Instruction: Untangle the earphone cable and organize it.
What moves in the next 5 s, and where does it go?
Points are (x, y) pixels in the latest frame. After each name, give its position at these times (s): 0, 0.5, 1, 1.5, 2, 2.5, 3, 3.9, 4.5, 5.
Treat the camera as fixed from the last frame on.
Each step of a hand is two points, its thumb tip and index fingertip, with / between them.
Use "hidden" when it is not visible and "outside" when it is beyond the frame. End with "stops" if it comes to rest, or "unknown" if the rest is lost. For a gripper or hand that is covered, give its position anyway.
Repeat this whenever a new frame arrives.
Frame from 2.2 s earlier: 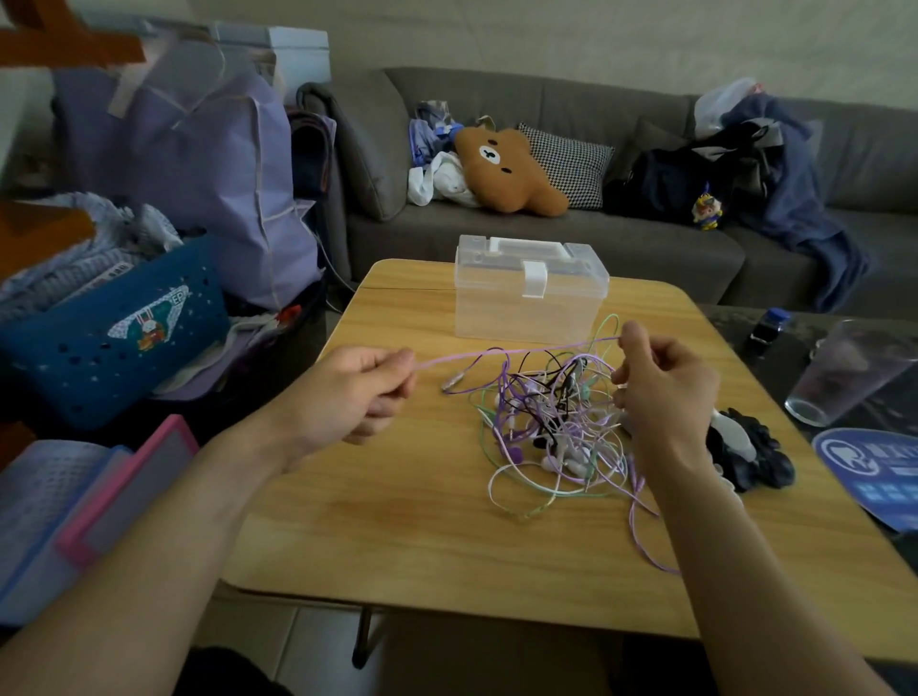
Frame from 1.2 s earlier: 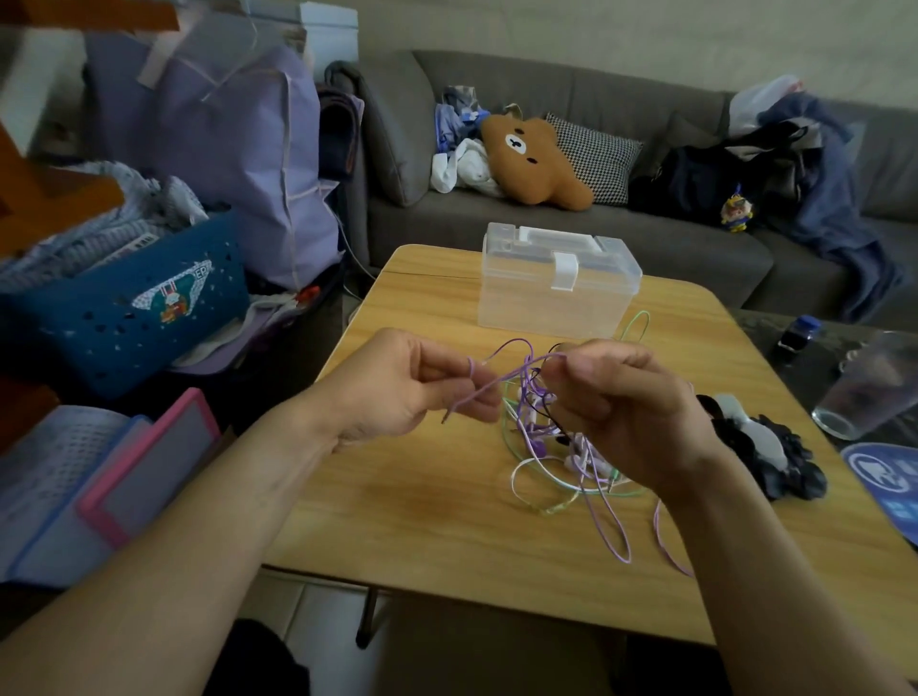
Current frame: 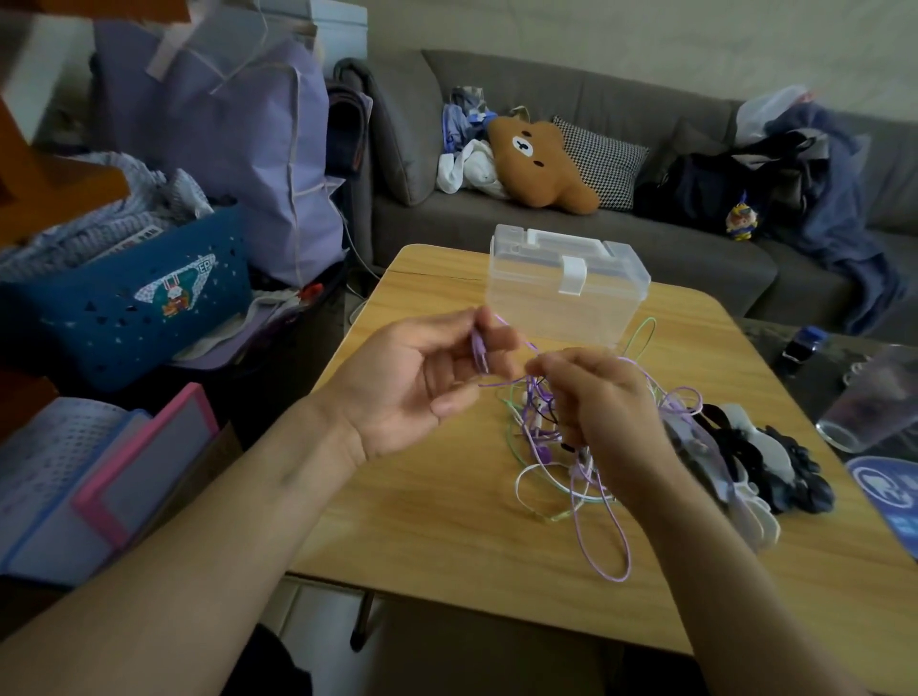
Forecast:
purple earphone cable: (505, 344) (499, 380) (493, 332) (454, 335) (483, 374) (441, 359) (506, 386) (396, 340) (437, 296) (396, 361)
left hand: (482, 327)/(496, 334) (487, 367)/(490, 407) (404, 255)/(478, 335) (421, 256)/(488, 311) (480, 340)/(476, 384) (437, 318)/(454, 312) (496, 366)/(481, 419) (420, 316)/(415, 282) (437, 302)/(459, 302) (385, 329)/(355, 339)
right hand: (544, 361)/(530, 377) (495, 384)/(492, 415) (585, 346)/(558, 390) (430, 422)/(426, 430) (514, 370)/(518, 408) (450, 431)/(437, 426) (537, 380)/(546, 393) (427, 478)/(427, 491) (506, 374)/(506, 399) (523, 411)/(555, 440)

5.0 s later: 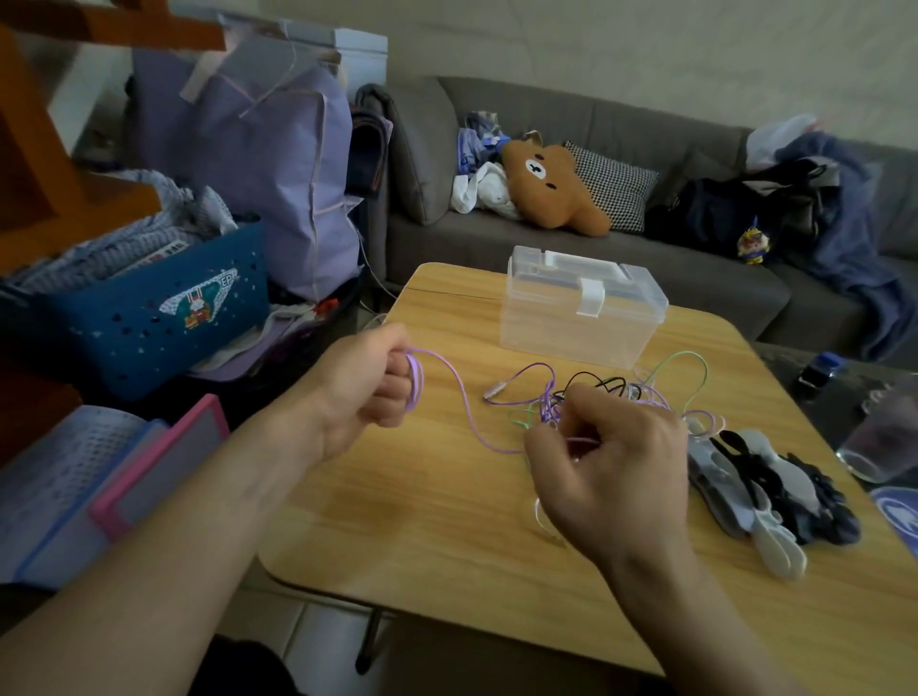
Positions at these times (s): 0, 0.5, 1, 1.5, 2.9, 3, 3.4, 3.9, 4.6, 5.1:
purple earphone cable: (423, 379) (419, 360) (474, 392) (486, 362) (381, 316) (389, 305) (404, 292) (417, 307) (499, 371) (437, 349)
left hand: (409, 347)/(381, 356) (422, 329)/(439, 336) (480, 351)/(439, 394) (520, 384)/(517, 381) (414, 318)/(402, 306) (418, 311)/(410, 293) (455, 346)/(427, 290) (440, 329)/(430, 316) (506, 375)/(497, 397) (426, 318)/(469, 330)
right hand: (551, 433)/(585, 462) (457, 527)/(510, 534) (537, 371)/(560, 418) (488, 412)/(485, 465) (491, 413)/(489, 447) (514, 392)/(500, 442) (537, 402)/(541, 407) (554, 374)/(523, 517) (559, 359)/(518, 402) (476, 428)/(466, 466)

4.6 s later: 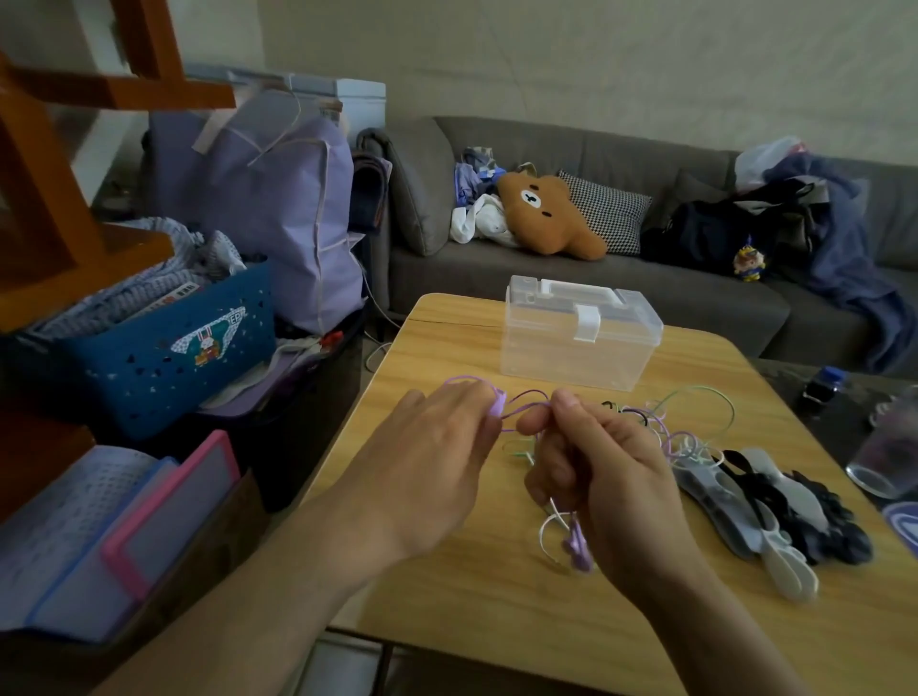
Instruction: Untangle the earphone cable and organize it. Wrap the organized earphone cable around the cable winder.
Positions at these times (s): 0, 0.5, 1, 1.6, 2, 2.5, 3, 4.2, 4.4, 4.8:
purple earphone cable: (498, 403) (438, 383) (491, 450) (470, 468) (489, 464) (524, 441) (624, 420) (848, 408) (767, 391) (573, 431)
grey cable winder: (719, 505) (719, 505) (719, 505) (719, 505) (719, 505) (719, 505) (719, 505) (730, 445) (639, 419) (504, 463)
left hand: (504, 406)/(498, 428) (427, 354)/(468, 364) (491, 431)/(477, 476) (484, 430)/(461, 477) (481, 429)/(469, 461) (510, 405)/(506, 394) (578, 402)/(574, 383) (726, 459)/(756, 405) (660, 414)/(675, 395) (518, 478)/(527, 442)
right hand: (554, 390)/(517, 433) (479, 458)/(471, 497) (480, 448)/(469, 491) (464, 462)/(459, 444) (458, 443)/(462, 418) (540, 414)/(511, 446) (633, 407)/(620, 423) (889, 398)/(849, 401) (810, 383)/(753, 400) (589, 410)/(569, 446)

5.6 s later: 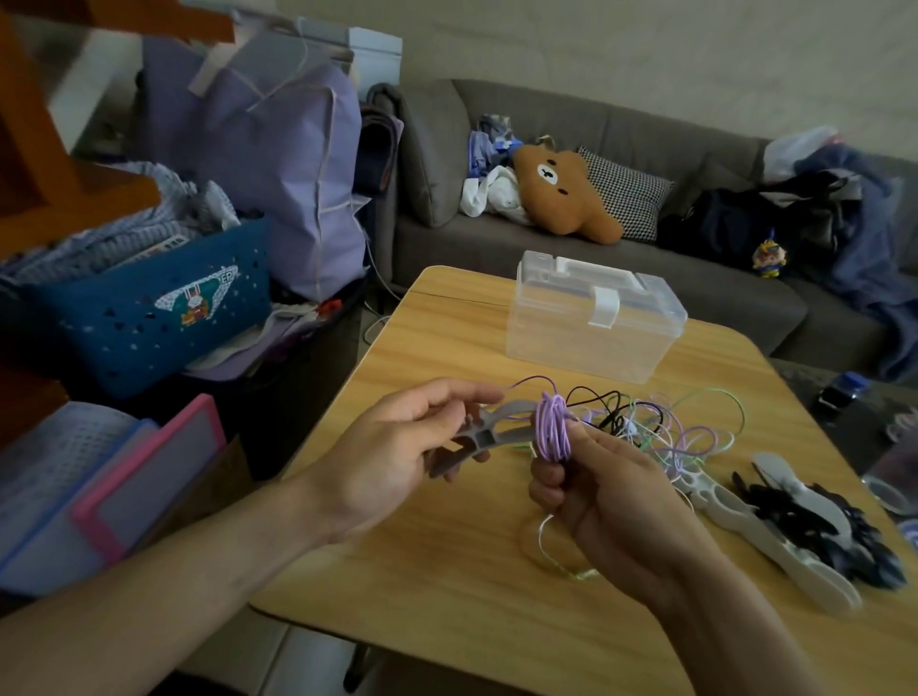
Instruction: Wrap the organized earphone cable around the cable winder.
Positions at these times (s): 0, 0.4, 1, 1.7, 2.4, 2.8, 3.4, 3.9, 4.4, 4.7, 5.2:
purple earphone cable: (552, 428) (566, 421) (543, 437) (523, 454) (525, 423) (538, 434) (544, 431) (533, 439) (520, 433) (514, 442) (512, 393)
grey cable winder: (482, 433) (484, 423) (484, 431) (516, 427) (504, 420) (507, 441) (519, 407) (491, 432) (509, 426) (504, 435) (507, 386)
left hand: (458, 412)/(499, 400) (455, 409)/(490, 401) (456, 414)/(496, 405) (494, 475)/(531, 407) (551, 423)/(563, 405) (525, 444)/(560, 406) (527, 432)/(543, 413) (532, 433)/(542, 431) (506, 391)/(526, 424) (508, 403)/(507, 452) (480, 371)/(483, 375)
right hand: (557, 419)/(531, 433) (566, 413)/(548, 426) (553, 421)/(523, 452) (536, 429)/(524, 463) (524, 426)/(508, 418) (533, 444)/(557, 456) (534, 445)/(554, 450) (555, 442)/(538, 437) (503, 457)/(528, 408) (557, 417)/(533, 434) (571, 384)/(552, 391)

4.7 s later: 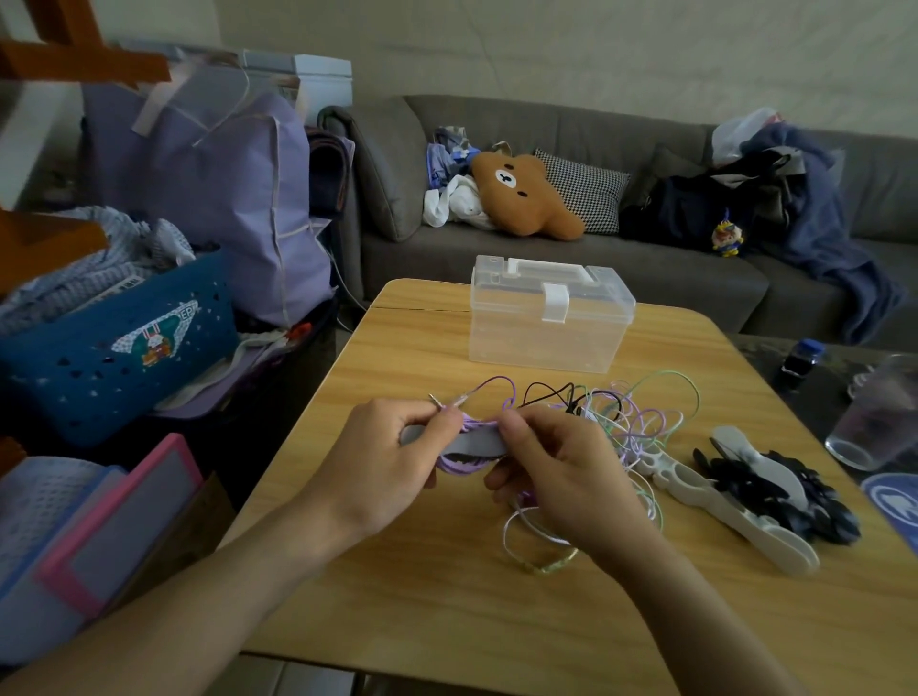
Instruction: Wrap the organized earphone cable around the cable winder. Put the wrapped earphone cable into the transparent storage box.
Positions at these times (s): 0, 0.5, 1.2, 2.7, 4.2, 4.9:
purple earphone cable: (468, 445) (462, 397) (611, 340) (622, 313) (485, 367) (490, 353)
grey cable winder: (462, 439) (460, 389) (625, 338) (618, 297) (487, 360) (487, 344)
transparent storage box: (549, 314) (549, 314) (549, 314) (544, 329) (513, 361) (556, 348)
left hand: (457, 407)/(461, 455) (430, 379)/(434, 382) (515, 287)/(520, 276) (578, 185)/(580, 198) (465, 331)/(458, 314) (582, 386)/(608, 362)
right hand: (507, 416)/(486, 435) (514, 381)/(497, 391) (633, 318)/(640, 321) (611, 296)/(608, 286) (482, 342)/(482, 351) (644, 386)/(631, 371)

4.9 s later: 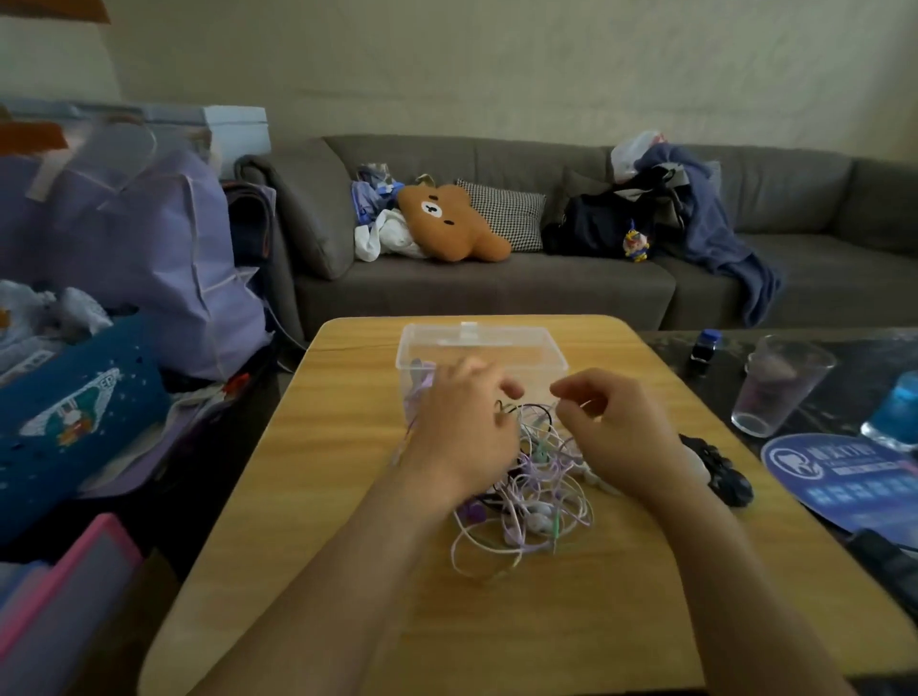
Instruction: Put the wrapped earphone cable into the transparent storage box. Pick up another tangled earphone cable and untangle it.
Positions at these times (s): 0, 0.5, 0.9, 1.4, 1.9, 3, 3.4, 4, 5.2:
tangled bunch of earphones: (524, 485) (504, 458) (441, 440) (399, 453) (393, 490) (393, 490) (393, 490) (393, 490) (403, 491)
green earphone cable: (592, 398) (592, 398) (545, 404) (448, 432) (461, 447) (400, 406) (387, 393) (381, 394) (404, 388)
left hand: (506, 406)/(527, 381) (486, 464)/(490, 440) (417, 396)/(410, 386) (348, 414)/(338, 402) (502, 464)/(483, 380) (315, 369)/(350, 390) (334, 362)/(366, 389) (240, 351)/(299, 375) (350, 352)/(374, 371)
right hand: (560, 397)/(548, 385) (572, 468)/(551, 430) (494, 458)/(502, 420) (526, 414)/(529, 428) (468, 413)/(472, 428) (505, 426)/(510, 420) (497, 431)/(495, 367) (471, 413)/(464, 409) (456, 439)/(445, 432)

